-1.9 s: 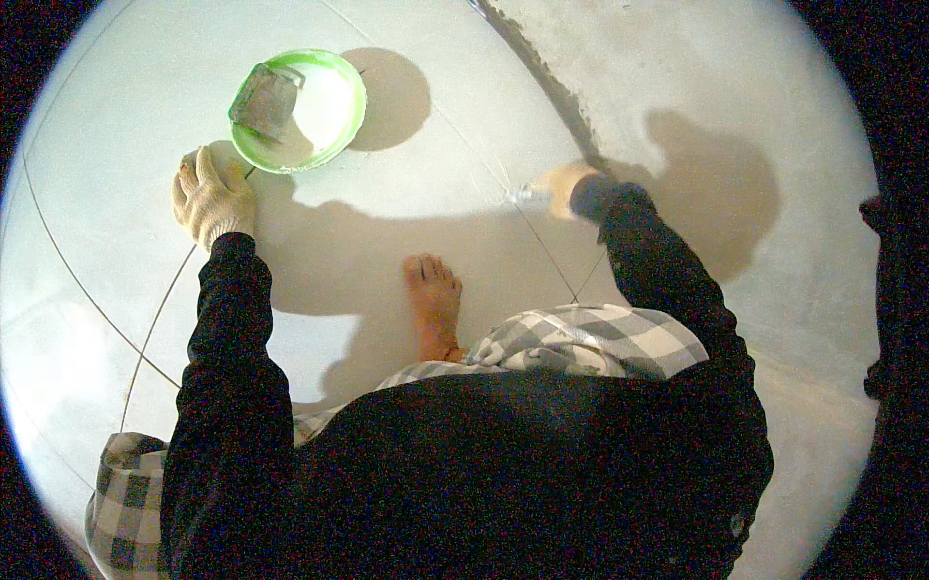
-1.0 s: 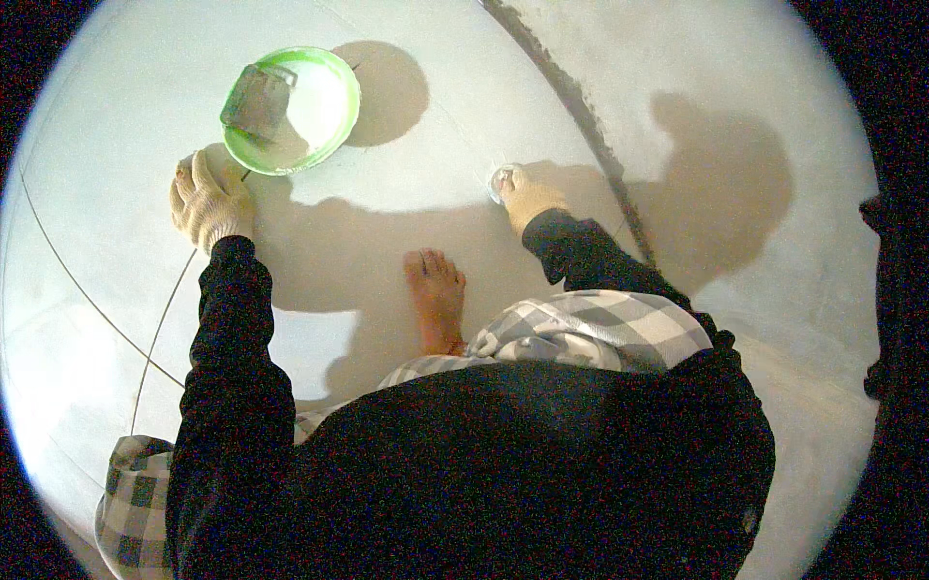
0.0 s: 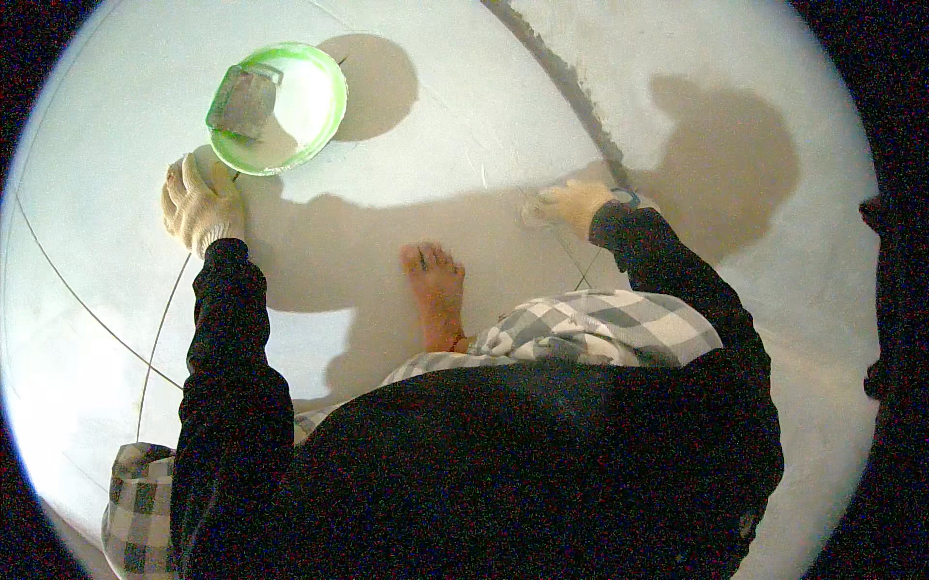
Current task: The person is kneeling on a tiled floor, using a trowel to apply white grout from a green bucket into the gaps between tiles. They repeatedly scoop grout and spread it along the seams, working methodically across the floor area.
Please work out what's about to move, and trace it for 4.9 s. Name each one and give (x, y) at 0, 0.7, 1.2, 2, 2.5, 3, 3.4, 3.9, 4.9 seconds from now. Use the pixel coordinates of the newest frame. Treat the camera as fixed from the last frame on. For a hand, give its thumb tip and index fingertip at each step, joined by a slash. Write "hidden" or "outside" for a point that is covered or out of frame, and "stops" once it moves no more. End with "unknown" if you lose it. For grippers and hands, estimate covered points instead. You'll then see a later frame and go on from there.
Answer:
green plastic grout bowl: (279, 109) (279, 109) (317, 98) (354, 104) (368, 103) (396, 95) (418, 92) (426, 92) (391, 102)
blue and white flip-flop: (578, 206) (572, 191) (530, 209) (426, 141) (563, 219) (516, 147) (553, 200) (609, 174) (608, 156)
flat gray scraper: (244, 100) (244, 100) (285, 93) (314, 94) (330, 91) (361, 81) (381, 76) (391, 75) (355, 87)
left hand: (214, 164)/(189, 156) (204, 162)/(189, 157) (270, 85)/(261, 81) (320, 71)/(303, 55) (329, 70)/(316, 48) (363, 60)/(347, 38) (390, 55)/(369, 33) (396, 53)/(377, 31) (349, 72)/(326, 58)
right hand: (553, 213)/(538, 205) (530, 209)/(528, 201) (557, 203)/(489, 181) (473, 178)/(430, 136) (585, 208)/(518, 205) (511, 170)/(492, 118) (568, 223)/(544, 189) (625, 166)/(561, 162) (606, 170)/(611, 147)

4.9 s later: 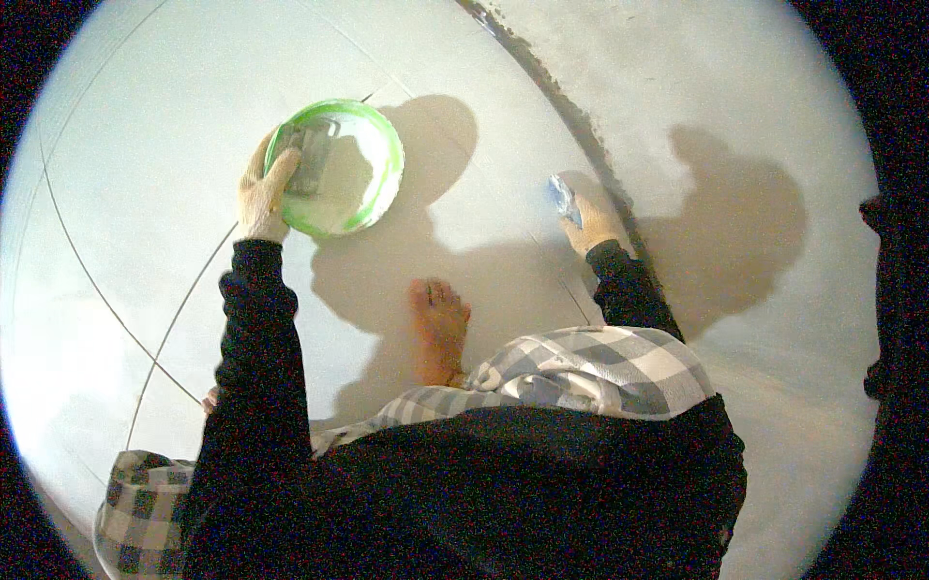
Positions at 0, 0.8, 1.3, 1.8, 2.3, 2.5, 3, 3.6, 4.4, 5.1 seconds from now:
green plastic grout bowl: (337, 168) (343, 181) (379, 160) (440, 184) (413, 194) (401, 200) (355, 211) (365, 204) stops
blue and white flip-flop: (566, 203) (577, 120) (629, 300) (517, 199) (438, 204) (444, 226) (515, 267) (516, 229) (586, 242) (526, 200)
flat gray scraper: (306, 157) (300, 186) (339, 156) hidden hidden hidden (330, 196) (338, 184) stops
left hand: (295, 148)/(285, 131) (266, 188)/(281, 185) (324, 147)/(332, 141) (433, 147)/(439, 120) (398, 153)/(401, 142) (395, 153)/(393, 149) (330, 168)/(337, 149) unknown
right hand: (562, 217)/(571, 193) (550, 144)/(525, 139) (624, 287)/(622, 260) (536, 213)/(512, 177) (448, 214)/(426, 204) (419, 229)/(403, 218) (502, 254)/(486, 227) (517, 247)/(512, 221) (550, 252)/(529, 244) (549, 208)/(525, 195)

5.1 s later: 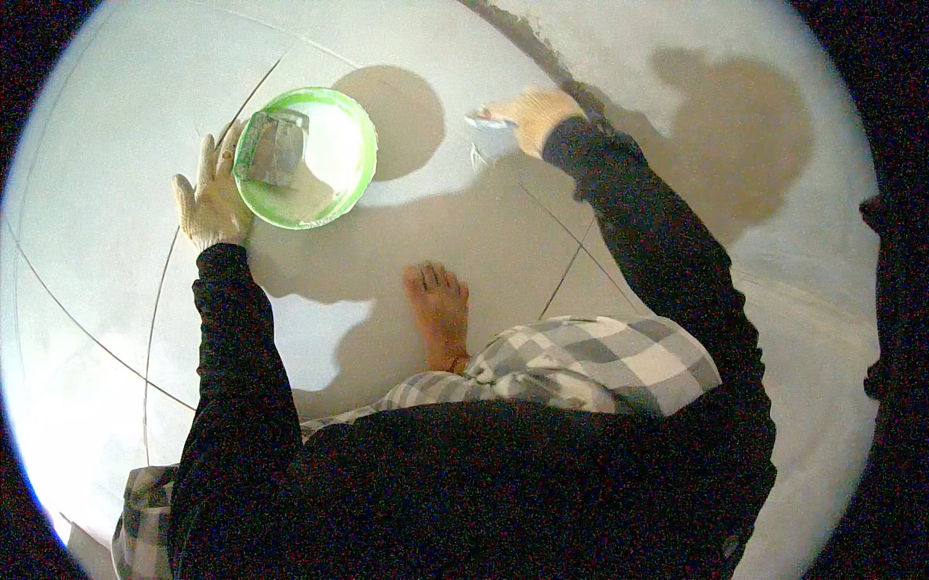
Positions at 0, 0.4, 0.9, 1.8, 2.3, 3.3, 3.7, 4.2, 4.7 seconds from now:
blue and white flip-flop: (498, 122) (572, 160) (535, 211) (611, 226) (568, 152) (547, 236) (432, 163) (488, 235) (422, 176)
right hand: (524, 125)/(495, 117) (532, 186)/(512, 181) (517, 214)/(507, 189) (552, 234)/(543, 228) (519, 174)/(503, 170) (532, 213)/(531, 192) (401, 191)/(367, 164) (488, 213)/(458, 191) (410, 165)/(414, 130)

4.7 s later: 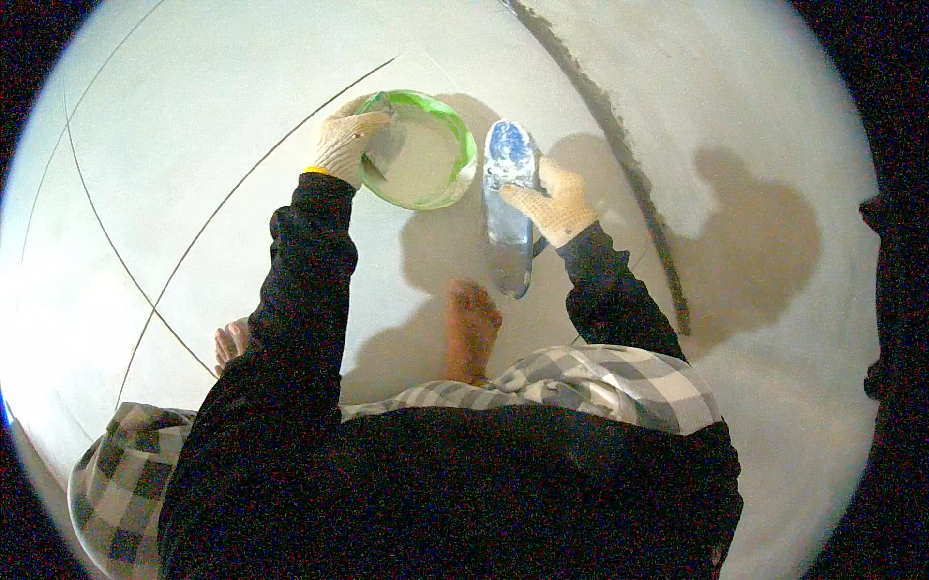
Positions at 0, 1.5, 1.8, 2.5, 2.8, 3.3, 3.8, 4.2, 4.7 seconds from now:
green plastic grout bowl: (415, 149) (421, 148) (350, 124) (280, 125) (364, 144) (422, 164) (438, 164) (444, 153) (406, 146)
blue and white flip-flop: (509, 206) (534, 259) (590, 164) (597, 230) (597, 280) (482, 167) (485, 195) (503, 232) (586, 269)
flat gray scraper: (385, 133) (389, 140) (317, 131) (253, 135) (338, 141) hidden hidden hidden (381, 129)
left hand: (386, 118)/(388, 100) (387, 135)/(395, 118) (299, 109)/(306, 99) (233, 117)/(245, 105) (333, 111)/(336, 94) (420, 127)/(427, 111) (441, 124)/(444, 116) (443, 112)/(448, 101) (354, 110)/(365, 100)
right hand: (505, 194)/(513, 165) (519, 250)/(521, 230) (594, 177)/(601, 150) (544, 225)/(532, 214) (590, 282)/(581, 261) (505, 177)/(485, 159) (485, 198)/(459, 181) (486, 223)/(469, 203) (574, 262)/(586, 240)

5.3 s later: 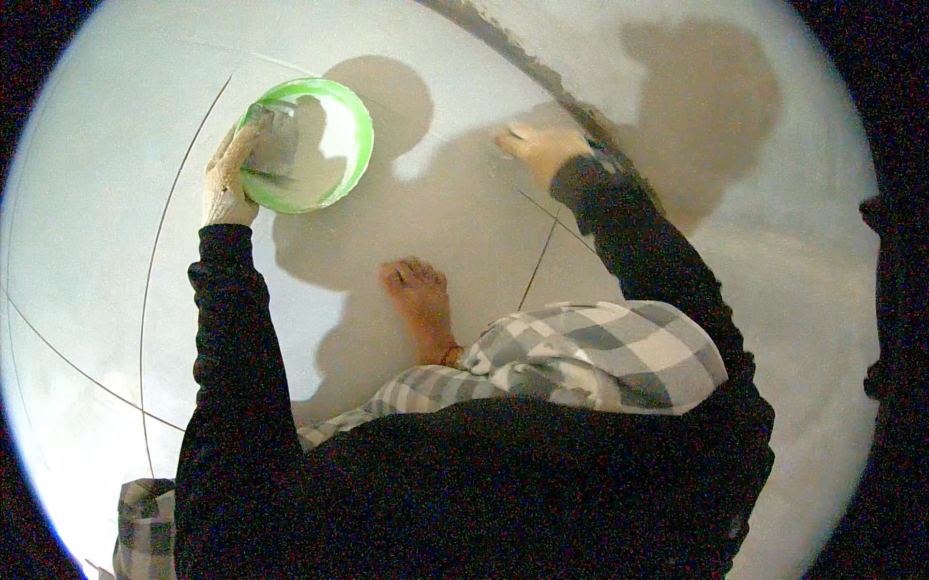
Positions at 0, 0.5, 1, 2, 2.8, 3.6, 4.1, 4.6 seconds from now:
green plastic grout bowl: (305, 145) (311, 138) (309, 136) (252, 102) (73, 171) (368, 194) (378, 288) (330, 349)
blue and white flip-flop: (563, 148) (555, 188) (557, 126) (556, 194) (548, 231) (529, 153) (503, 135) (513, 175)
flat gray scraper: (271, 139) (277, 132) (275, 131) (217, 112) (70, 183) (341, 188) (345, 279) (296, 344)
left hand: (245, 129)/(259, 116) (240, 130)/(252, 117) (241, 131)/(252, 118) (202, 107)/(219, 96) (96, 159)/(105, 144) (292, 179)/(296, 164) (328, 275)/(322, 256) (295, 363)/(262, 350)
right hand: (528, 161)/(506, 148) (545, 197)/(539, 179) (507, 136)/(485, 128) (544, 198)/(520, 181) (511, 227)/(511, 196) (528, 170)/(514, 133) (522, 151)/(509, 120) (514, 179)/(510, 149)

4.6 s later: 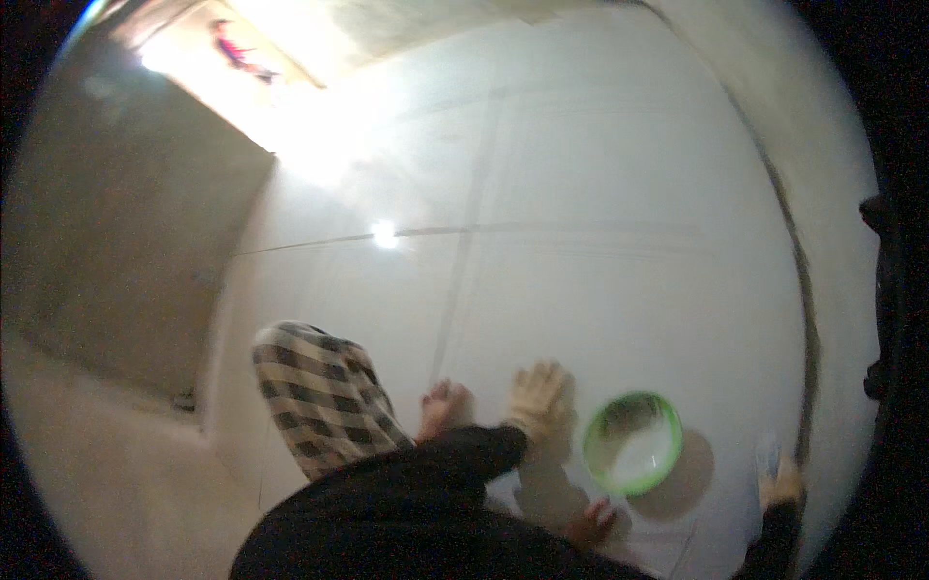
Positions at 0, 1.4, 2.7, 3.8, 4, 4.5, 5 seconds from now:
blue and white flip-flop: (769, 461) (771, 359) (779, 439) (751, 487) (746, 495) (643, 554) (659, 572)
left hand: (556, 397)/(555, 365) (533, 383)/(530, 343) (539, 367)/(537, 336) (542, 364)/(539, 329) (544, 351)/(543, 328) (619, 407)/(622, 390) (619, 415)/(623, 395)
right hand: (768, 463)/(783, 443) (735, 353)/(720, 335) (750, 433)/(740, 412) (722, 482)/(711, 467) (703, 479)/(707, 473) (659, 538)/(657, 518) (681, 535)/(665, 517)

